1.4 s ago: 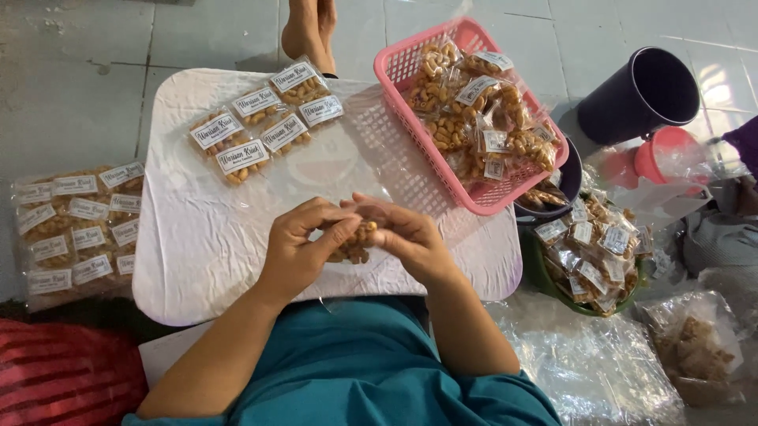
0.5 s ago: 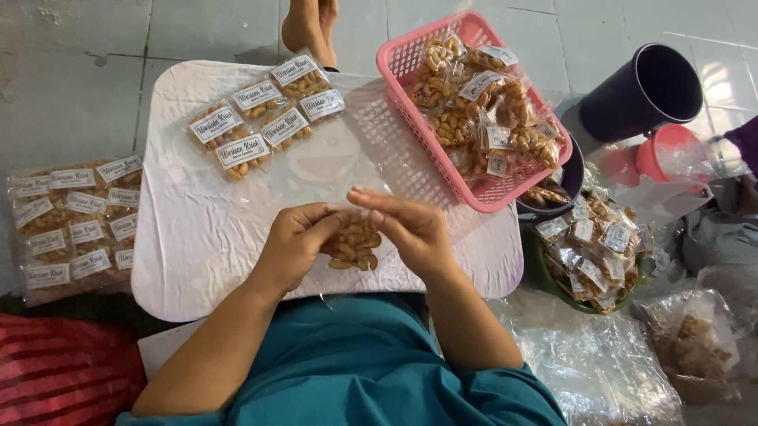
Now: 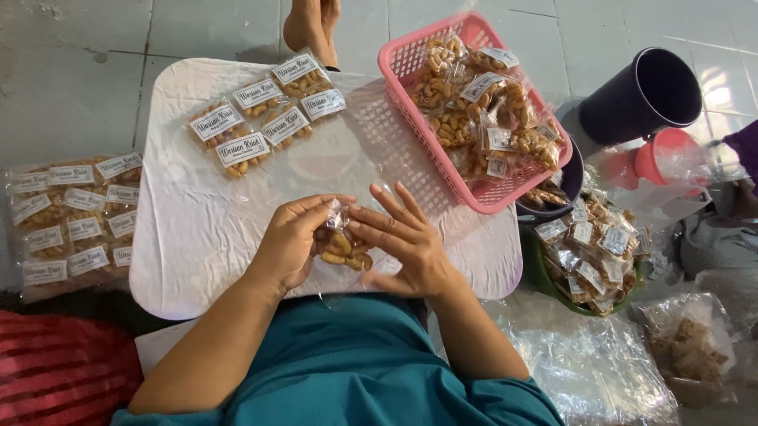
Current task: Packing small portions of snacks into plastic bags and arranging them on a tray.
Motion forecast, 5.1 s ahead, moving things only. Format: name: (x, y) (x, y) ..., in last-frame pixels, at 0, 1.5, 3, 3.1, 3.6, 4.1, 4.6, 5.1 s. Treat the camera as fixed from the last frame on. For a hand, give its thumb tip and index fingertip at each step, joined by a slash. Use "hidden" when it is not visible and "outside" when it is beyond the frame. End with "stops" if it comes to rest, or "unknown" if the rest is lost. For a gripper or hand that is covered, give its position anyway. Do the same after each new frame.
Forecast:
small labeled cashew packet: (343, 240) (375, 212) (417, 241) (414, 241) (399, 218) (368, 168) (342, 129) hidden
left hand: (329, 202)/(346, 198) (377, 221)/(366, 188) (372, 224)/(377, 192) (371, 220)/(378, 196) (374, 209)/(384, 189) (377, 205)/(388, 182) (377, 200)/(389, 175) (365, 146)/(354, 111)
right hand: (356, 279)/(349, 224) (383, 225)/(392, 224) (425, 255)/(418, 250) (421, 257)/(413, 251) (405, 232)/(397, 231) (367, 209)/(364, 189) (333, 175)/(340, 139) (327, 177)/(335, 136)

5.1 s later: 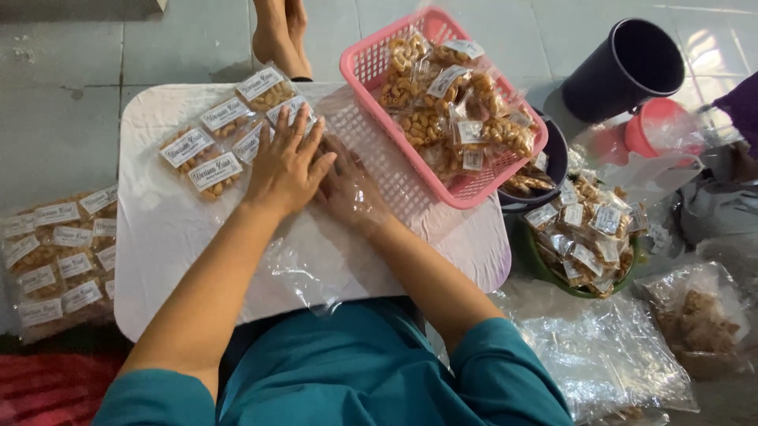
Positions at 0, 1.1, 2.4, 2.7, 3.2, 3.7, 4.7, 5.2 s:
small labeled cashew packet: (448, 85) (459, 88) (320, 214) (322, 219) (321, 235) (332, 229) (342, 227) (329, 235)
left hand: (336, 155)/(323, 121) (346, 178)/(328, 132) (323, 208)/(337, 205) (343, 238)/(328, 200) (338, 241)/(319, 213) (337, 255)/(319, 214) (336, 256)/(323, 215) (336, 255)/(320, 231)
right hand: (306, 189)/(310, 146) (454, 120)/(457, 104) (345, 229)/(365, 184) (338, 239)/(357, 204) (345, 247)/(352, 197) (362, 233)/(368, 188) (346, 253)/(358, 191) (335, 267)/(348, 186)

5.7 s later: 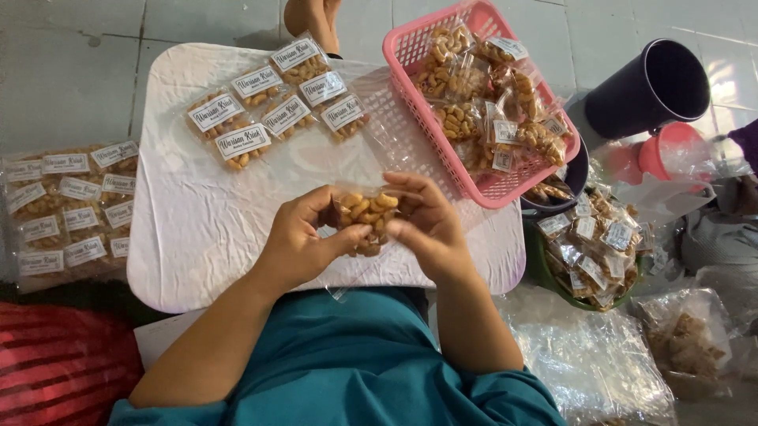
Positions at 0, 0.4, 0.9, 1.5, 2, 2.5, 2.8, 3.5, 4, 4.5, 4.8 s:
small labeled cashew packet: (368, 218) (368, 234) (375, 230) (386, 236) (385, 232) (377, 226) (373, 235) (362, 225) (366, 218) stops
left hand: (372, 233)/(360, 218) (363, 212)/(364, 208) (388, 261)/(381, 245) (386, 267)/(372, 266) (388, 274)/(383, 241) (384, 270)/(368, 237) (379, 231)/(365, 241) (367, 222)/(357, 214) (371, 225)/(361, 206) stops
right hand: (380, 225)/(387, 175) (393, 213)/(391, 198) (395, 210)/(396, 203) (416, 192)/(394, 189) (416, 188)/(392, 180) (402, 184)/(377, 181) (414, 172)/(365, 179) (373, 223)/(380, 185) (364, 234)/(371, 183) stops

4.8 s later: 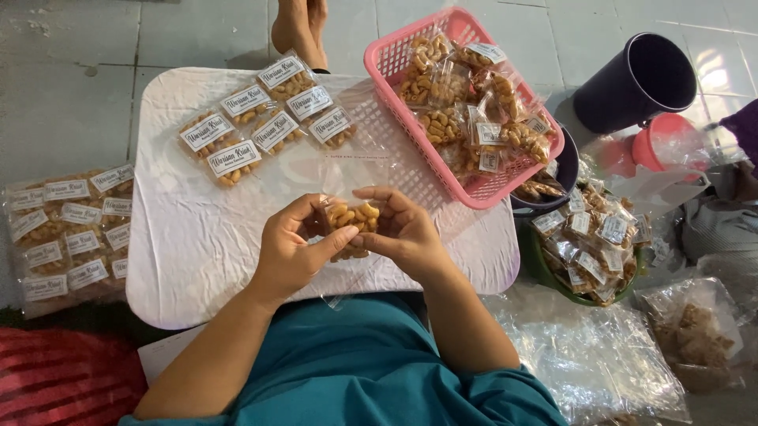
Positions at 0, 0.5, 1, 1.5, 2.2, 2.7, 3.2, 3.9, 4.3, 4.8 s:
left hand: (358, 231)/(346, 211) (354, 231)/(348, 210) (354, 232)/(350, 213) (355, 237)/(340, 216) (361, 241)/(351, 213) (363, 244)/(354, 213) (342, 215)/(349, 224) (370, 256)/(363, 237) (371, 262)/(363, 246) (368, 255)/(355, 224)
right hand: (353, 244)/(360, 191) (356, 241)/(366, 190) (355, 237)/(365, 189) (373, 218)/(378, 183) (363, 237)/(375, 186) (366, 228)/(373, 183) (379, 208)/(366, 200) (385, 194)/(369, 186) (373, 207)/(369, 185) (357, 235)/(364, 182)

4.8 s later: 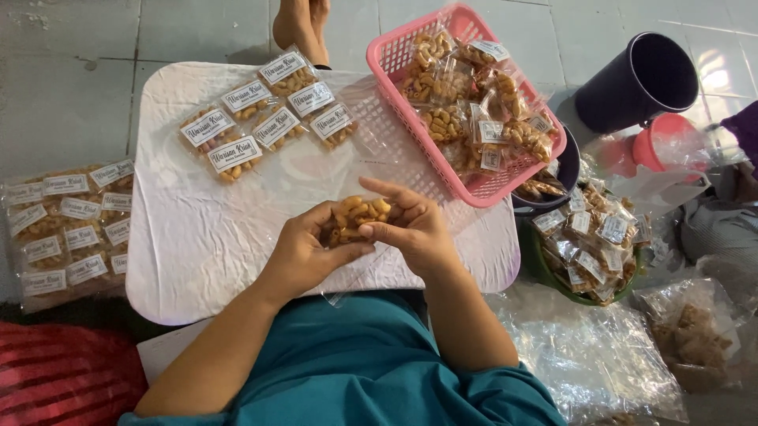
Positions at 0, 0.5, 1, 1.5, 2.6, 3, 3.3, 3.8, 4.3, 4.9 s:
small labeled cashew packet: (358, 220) (361, 232) (353, 236) (337, 237) (358, 223) (355, 226) (354, 228) (357, 236) (393, 249) (361, 211)
left hand: (370, 252)/(358, 222) (379, 262)/(375, 228) (352, 211)/(368, 228) (330, 199)/(345, 222) (364, 235)/(356, 209) (355, 216)/(350, 210) (355, 215)/(348, 214) (357, 228)/(356, 206) (357, 238)/(354, 203) (353, 219)/(357, 195)
right hand: (359, 232)/(367, 179) (367, 200)/(360, 188) (366, 213)/(360, 189) (347, 241)/(334, 226) (375, 199)/(358, 213) (384, 214)/(367, 195) (377, 220)/(380, 187) (371, 257)/(355, 251) (406, 264)/(399, 261) (362, 238)/(355, 231)

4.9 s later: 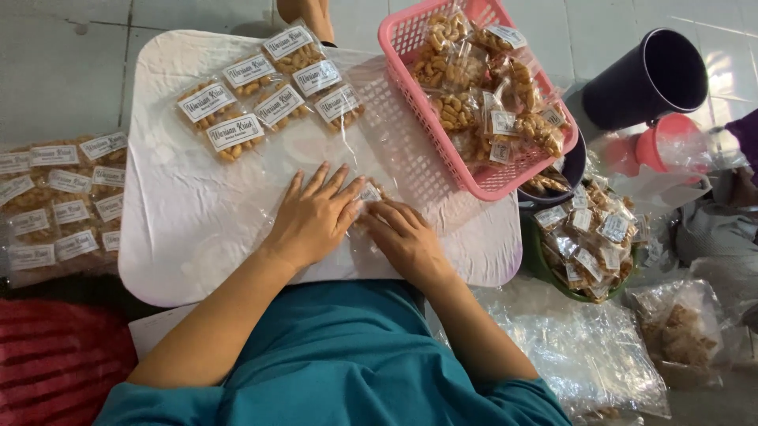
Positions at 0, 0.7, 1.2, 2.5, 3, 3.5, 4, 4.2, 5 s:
small labeled cashew packet: (368, 198) (303, 157) (299, 135) (304, 131) (302, 131) hidden hidden hidden (301, 133)
left hand: (359, 205)/(363, 181) (362, 201)/(365, 172) (363, 203)/(365, 171) (314, 154)/(304, 115) (312, 153)/(304, 114) (340, 155)/(334, 111) (347, 161)/(343, 117) (347, 161)/(343, 118) (386, 244)/(394, 197)
right hand: (368, 226)/(362, 218) (328, 203)/(313, 176) (303, 193)/(299, 151) (317, 168)/(330, 124) (316, 195)/(314, 149) (321, 197)/(326, 152) (431, 214)/(423, 203) (497, 154)/(497, 141) (495, 139)/(493, 127)

